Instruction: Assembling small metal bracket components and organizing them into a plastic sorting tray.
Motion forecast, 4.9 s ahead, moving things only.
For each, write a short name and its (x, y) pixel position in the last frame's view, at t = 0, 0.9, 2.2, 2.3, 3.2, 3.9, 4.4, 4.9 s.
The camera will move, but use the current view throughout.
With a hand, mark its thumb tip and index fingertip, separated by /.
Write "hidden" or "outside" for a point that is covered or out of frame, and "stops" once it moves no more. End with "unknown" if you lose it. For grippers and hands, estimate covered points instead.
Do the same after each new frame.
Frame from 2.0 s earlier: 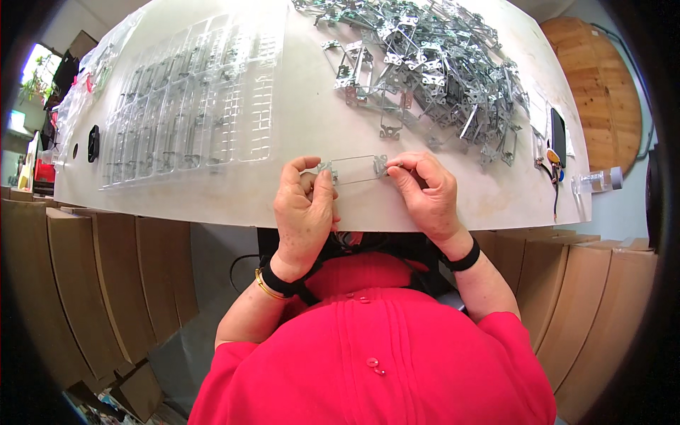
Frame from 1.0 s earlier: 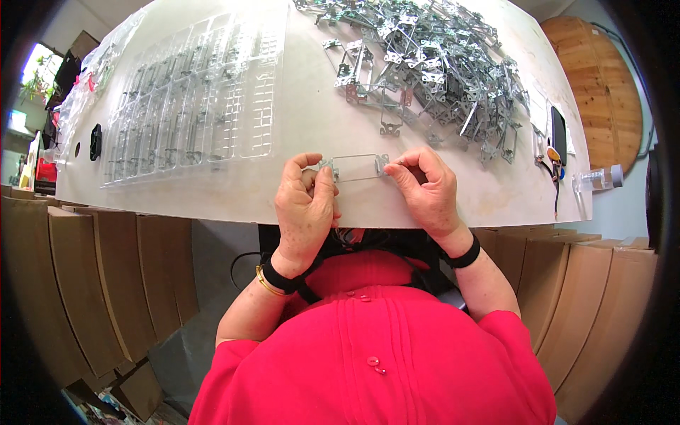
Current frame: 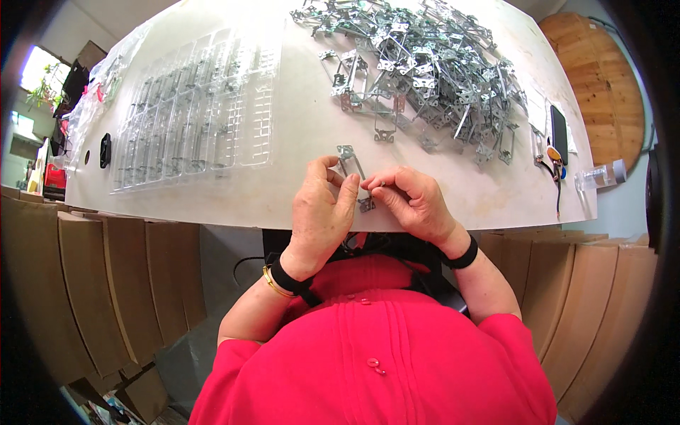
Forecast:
rectangular metal bracket: (355, 177) (364, 181) (360, 181) (364, 183) (362, 192) (362, 194) (361, 197) (365, 200)
thin metal pin tool: (372, 188) (396, 162) (402, 160) (403, 161) (393, 165) hidden hidden hidden
left hand: (352, 176)/(337, 159) (365, 192)/(347, 168) (352, 197)/(355, 164) (353, 200)/(358, 166) (356, 206)/(359, 176) (356, 208)/(360, 174) (356, 208)/(362, 177) (361, 211)/(365, 181)
right hand: (375, 190)/(374, 185) (390, 168)/(391, 158) (398, 162)/(399, 151) (398, 163)/(400, 153) (391, 163)/(395, 159) (391, 166)/(396, 161) (387, 169)/(397, 165) (391, 173)/(396, 169)

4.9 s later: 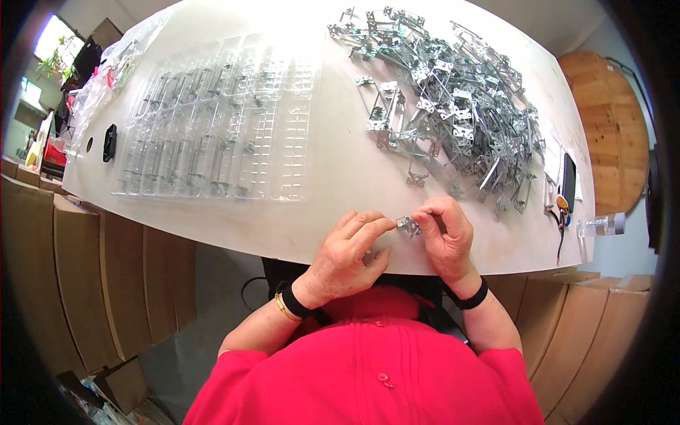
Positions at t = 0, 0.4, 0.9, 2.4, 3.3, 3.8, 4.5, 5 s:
rectangular metal bracket: (389, 239) (391, 239) (391, 237) (382, 228) stops
left hand: (382, 249)/(393, 223) (385, 248)/(394, 223) (386, 247)/(393, 223) (377, 240)/(382, 214) stops
right hand: (416, 215)/(422, 212) (414, 215)/(421, 209) (414, 215)/(421, 211) (429, 209)/(425, 201) (425, 211)/(423, 197) (419, 212)/(422, 205) (409, 218)/(417, 212) (411, 215)/(416, 209)

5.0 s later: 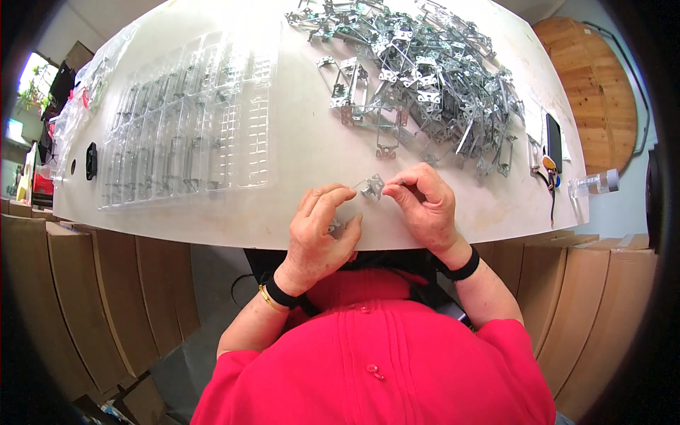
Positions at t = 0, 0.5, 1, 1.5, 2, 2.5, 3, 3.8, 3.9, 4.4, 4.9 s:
rectangular metal bracket: (356, 204) (356, 203) (354, 205) (354, 204) (356, 204) (356, 205) (356, 205) (369, 197) (363, 200) (337, 206) (334, 213)
left hand: (350, 218)/(351, 192) (350, 217)/(350, 191) (350, 219)/(349, 194) (350, 219)/(349, 195) (350, 219)/(350, 194) (350, 219)/(351, 193) (349, 219)/(351, 194) (364, 212)/(365, 176) (365, 210)/(363, 173) (342, 221)/(319, 186) (313, 226)/(302, 201)
right hand: (387, 190)/(391, 183) (391, 189)/(387, 181) (382, 194)/(390, 187) (381, 194)/(389, 187) (382, 193)/(392, 189) (380, 195)/(392, 189) (386, 189)/(398, 185) (403, 189)/(404, 184) (410, 182)/(410, 180) (405, 179)/(406, 178) (405, 179)/(407, 177)

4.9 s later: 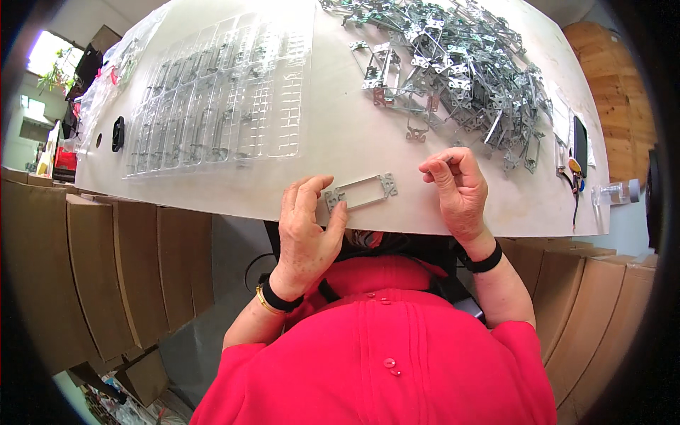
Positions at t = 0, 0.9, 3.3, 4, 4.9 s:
rectangular metal bracket: (360, 192) (368, 198) hidden (241, 59) hidden
left hand: (339, 205)/(329, 178) (351, 204)/(345, 201) (220, 57)/(218, 59) (236, 48)/(234, 58) (274, 30)/(268, 41)

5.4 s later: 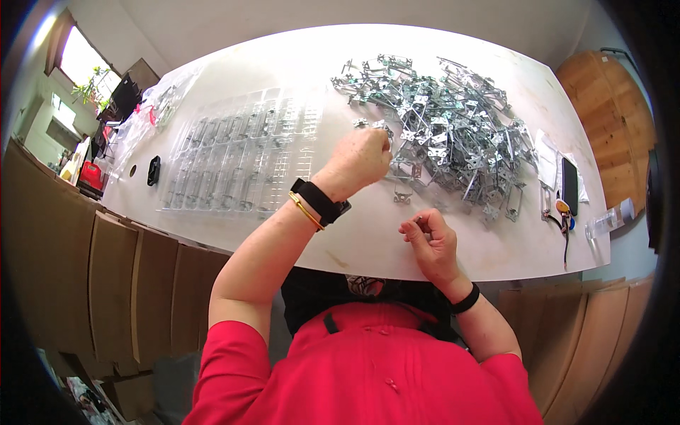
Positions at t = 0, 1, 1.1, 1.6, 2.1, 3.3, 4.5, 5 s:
rectangular metal bracket: (405, 185) (403, 182) (402, 189) (381, 215) (371, 230) (382, 241) (386, 231) (396, 235)
left hand: (386, 150)/(380, 148) (393, 156)/(389, 157) (392, 160)/(388, 161) (369, 210)/(366, 208) (333, 233)/(339, 228) (367, 259)/(369, 246) (369, 232)/(369, 218) (378, 236)/(377, 224)
right hand: (404, 225)/(410, 226) (403, 223)/(411, 224) (404, 222)/(412, 224) (409, 222)/(416, 223) (408, 223)/(417, 224) (410, 223)/(417, 224) (416, 229)/(413, 227) (423, 234)/(422, 233)

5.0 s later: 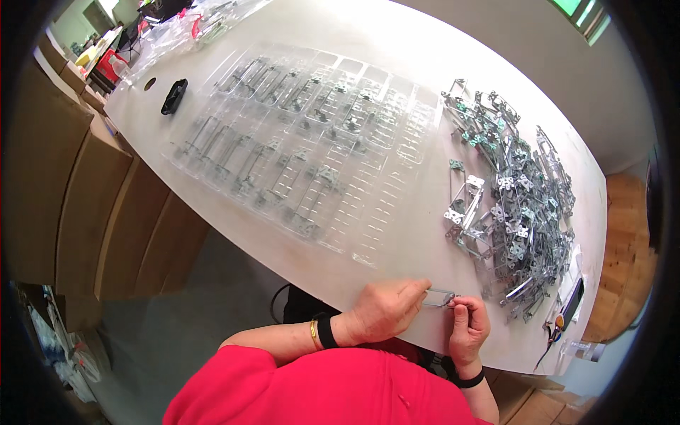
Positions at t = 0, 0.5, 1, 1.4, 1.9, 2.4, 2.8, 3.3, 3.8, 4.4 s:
rectangular metal bracket: (435, 297) (443, 300) (452, 288) (458, 276) (464, 267) (465, 265) (461, 266) (445, 273) (431, 284) (423, 296)
left hand: (422, 295)/(427, 285) (425, 301)/(431, 286) (431, 291)/(428, 289) (437, 276)/(434, 274) (441, 268)/(440, 263) (443, 266)/(440, 263) (440, 267)/(439, 265) (432, 272)/(432, 264) (420, 280)/(425, 271) (409, 281)/(417, 279)
right hand: (457, 305)/(455, 302) (465, 306)/(462, 303) (473, 296)/(470, 292) (482, 283)/(477, 279) (486, 274)/(482, 270) (486, 273)/(482, 269) (483, 275)/(479, 272) (472, 282)/(470, 277) (458, 292)/(459, 285) (459, 306)/(461, 296)

